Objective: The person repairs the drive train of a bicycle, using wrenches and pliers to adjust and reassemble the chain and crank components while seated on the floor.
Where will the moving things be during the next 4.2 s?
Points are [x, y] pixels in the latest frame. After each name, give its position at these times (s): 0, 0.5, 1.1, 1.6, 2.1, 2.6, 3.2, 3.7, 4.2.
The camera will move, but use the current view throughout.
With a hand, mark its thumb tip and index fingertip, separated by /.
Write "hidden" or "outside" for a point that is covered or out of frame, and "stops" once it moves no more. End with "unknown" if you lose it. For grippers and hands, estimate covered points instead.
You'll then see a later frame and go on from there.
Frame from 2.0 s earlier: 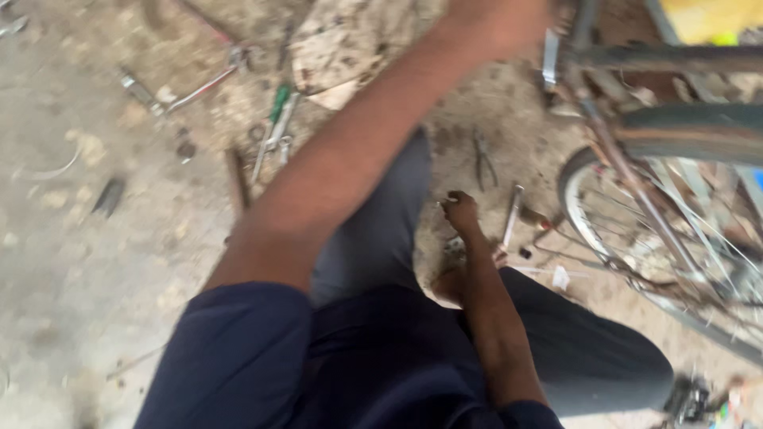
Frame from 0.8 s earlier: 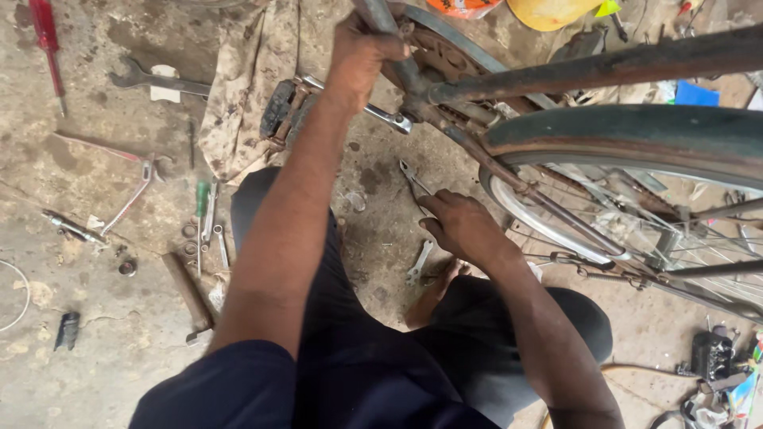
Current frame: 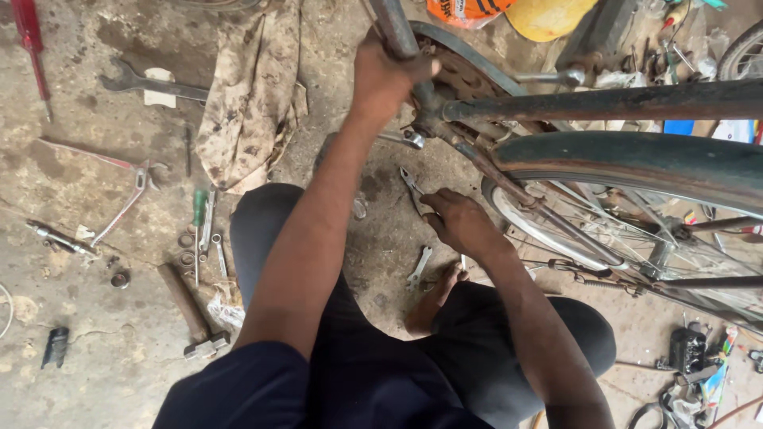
dark-handled metal pliers: [412, 189] [412, 189] [412, 189] [408, 181] [406, 198] [456, 216] [458, 112] [467, 98] [475, 154]
bicycle crank with black pedal: [330, 155] [371, 187] [393, 192] stops
left hand: [433, 68]/[413, 35] [371, 62]/[375, 56] [420, 72]/[417, 51] [423, 71]/[418, 46] [401, 30]/[413, 40] [420, 55]/[429, 55] [424, 39]/[432, 53] [426, 42]/[428, 51] [422, 44]/[430, 42]
right hand: [427, 217]/[422, 199] [451, 82]/[443, 57] [428, 145]/[426, 143] [405, 196]/[405, 187] [404, 212]/[408, 206] [453, 245]/[448, 225] [468, 138]/[467, 124] [474, 116]/[475, 117] [479, 176]/[480, 159]

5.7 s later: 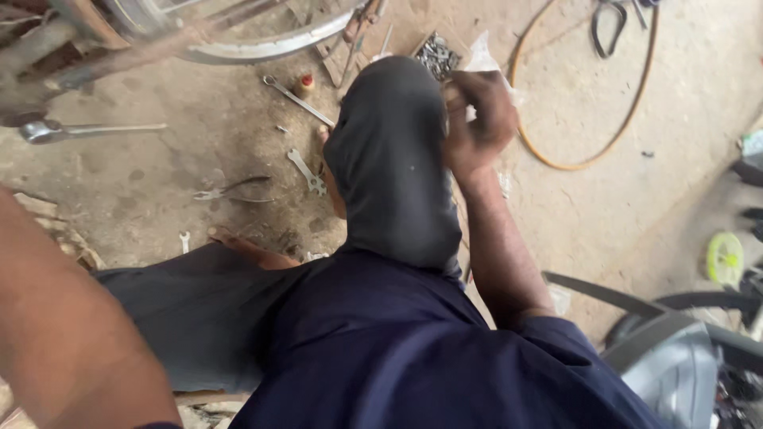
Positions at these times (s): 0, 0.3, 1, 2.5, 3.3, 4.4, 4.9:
red Y-shaped hex wrench: hidden hidden hidden [353, 81] hidden outside outside
right hand: [454, 89]/[457, 79] [671, 135]/[677, 130] [476, 136]/[476, 129] [436, 189]/[436, 180] [596, 90]/[615, 67] outside outside

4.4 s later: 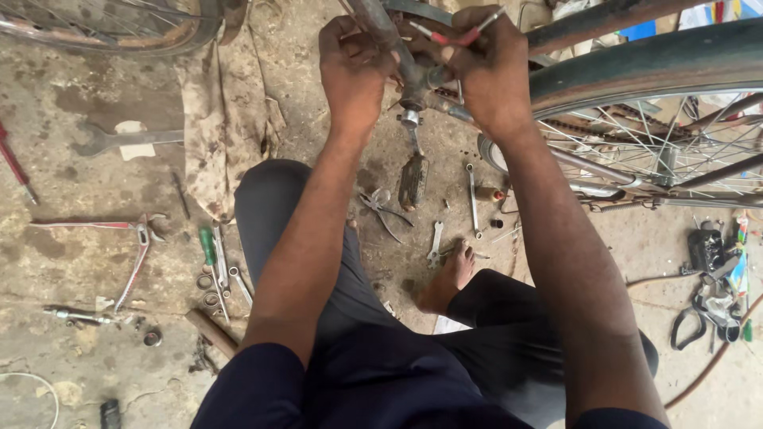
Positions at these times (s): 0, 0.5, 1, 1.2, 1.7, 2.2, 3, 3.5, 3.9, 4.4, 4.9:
red Y-shaped hex wrench: [459, 43] [443, 41] [442, 40] [428, 40] [414, 40] [428, 29] [444, 33] [454, 35] [454, 40] [423, 59] [454, 37]
left hand: [388, 54]/[353, 20] [408, 42]/[392, 21] [402, 50]/[392, 24] [401, 51]/[388, 24] [400, 50]/[386, 28] [401, 54]/[389, 26] [378, 28]/[394, 37] [380, 26]/[392, 36] [382, 31]/[393, 36] [378, 32]/[388, 36] [382, 40]/[382, 33]
right hand: [451, 51]/[456, 28] [433, 41]/[442, 15] [437, 41]/[438, 31] [431, 42]/[431, 39] [424, 61]/[419, 49] [417, 34]/[415, 31] [456, 59]/[434, 42] [466, 35]/outside [453, 43]/[454, 8] [438, 49]/[428, 35] [458, 62]/[450, 42]

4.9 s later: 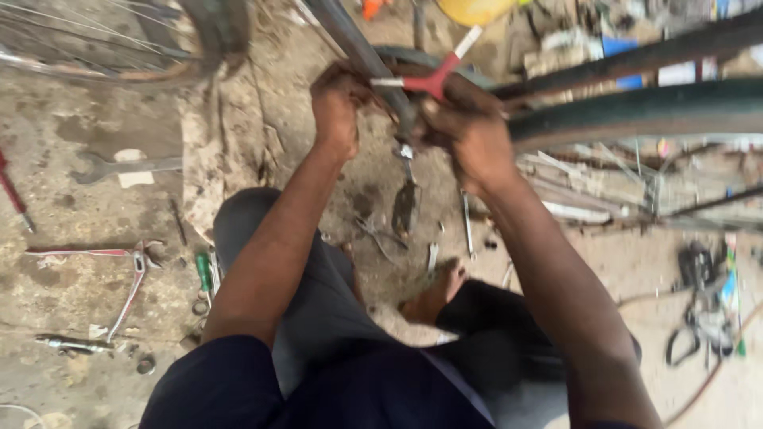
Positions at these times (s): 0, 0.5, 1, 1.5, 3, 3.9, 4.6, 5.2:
red Y-shaped hex wrench: [433, 82] [432, 141] [424, 101] [419, 102] [418, 75] [408, 72] [423, 81] [410, 71]
left hand: [369, 79]/[368, 73] [385, 77]/[379, 55] [389, 83]/[379, 58] [396, 84]/[392, 62] [363, 72]/[372, 78] [352, 81]/[363, 78] [369, 72]/[374, 74] [364, 70]/[370, 71]
right hand: [437, 105]/[429, 86] [425, 141]/[421, 123] [413, 106]/[411, 92] [411, 104]/[408, 93] [420, 87]/[408, 73] [406, 94]/[401, 75] [411, 84]/[405, 79] [403, 83]/[400, 69]

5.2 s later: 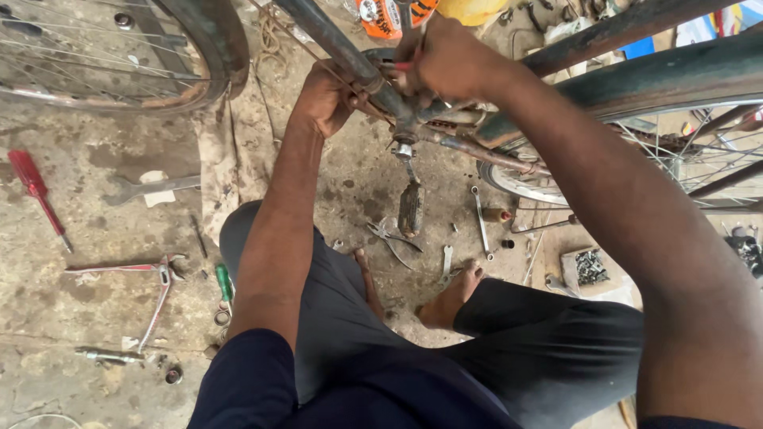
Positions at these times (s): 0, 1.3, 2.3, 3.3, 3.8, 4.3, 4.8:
red Y-shaped hex wrench: [409, 66] [437, 56] [421, 77] [432, 73] [423, 85] [406, 138] [391, 182]
left hand: [364, 69]/[370, 70] [370, 66]/[375, 70] [367, 64]/[370, 69] [372, 69]/[371, 72] [375, 67]/[374, 70] [366, 67]/[366, 71] [346, 61]/[366, 66]
right hand: [403, 78]/[399, 64] [417, 64]/[416, 72] [407, 80]/[401, 70] [414, 78]/[409, 70] [406, 84]/[406, 75] [424, 111]/[409, 91] [392, 68]/[392, 43]

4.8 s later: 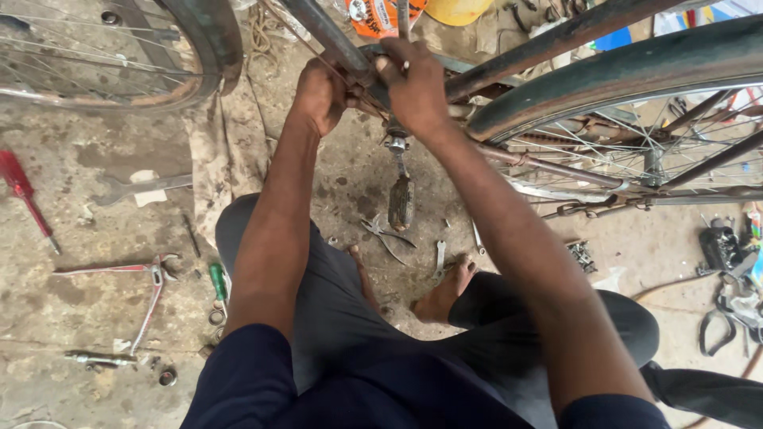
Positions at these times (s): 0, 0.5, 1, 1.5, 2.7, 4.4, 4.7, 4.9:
red Y-shaped hex wrench: [385, 174] [374, 211] [352, 232] stops
left hand: [341, 57]/[360, 62] [368, 105]/[361, 91] [367, 100]/[367, 100] [375, 102]/[367, 93] [361, 101]/[366, 96] unknown
right hand: [386, 63]/[385, 39] [354, 201]/[355, 185] [396, 88]/[394, 79] [388, 98]/[385, 84] [387, 109]/[379, 94] unknown

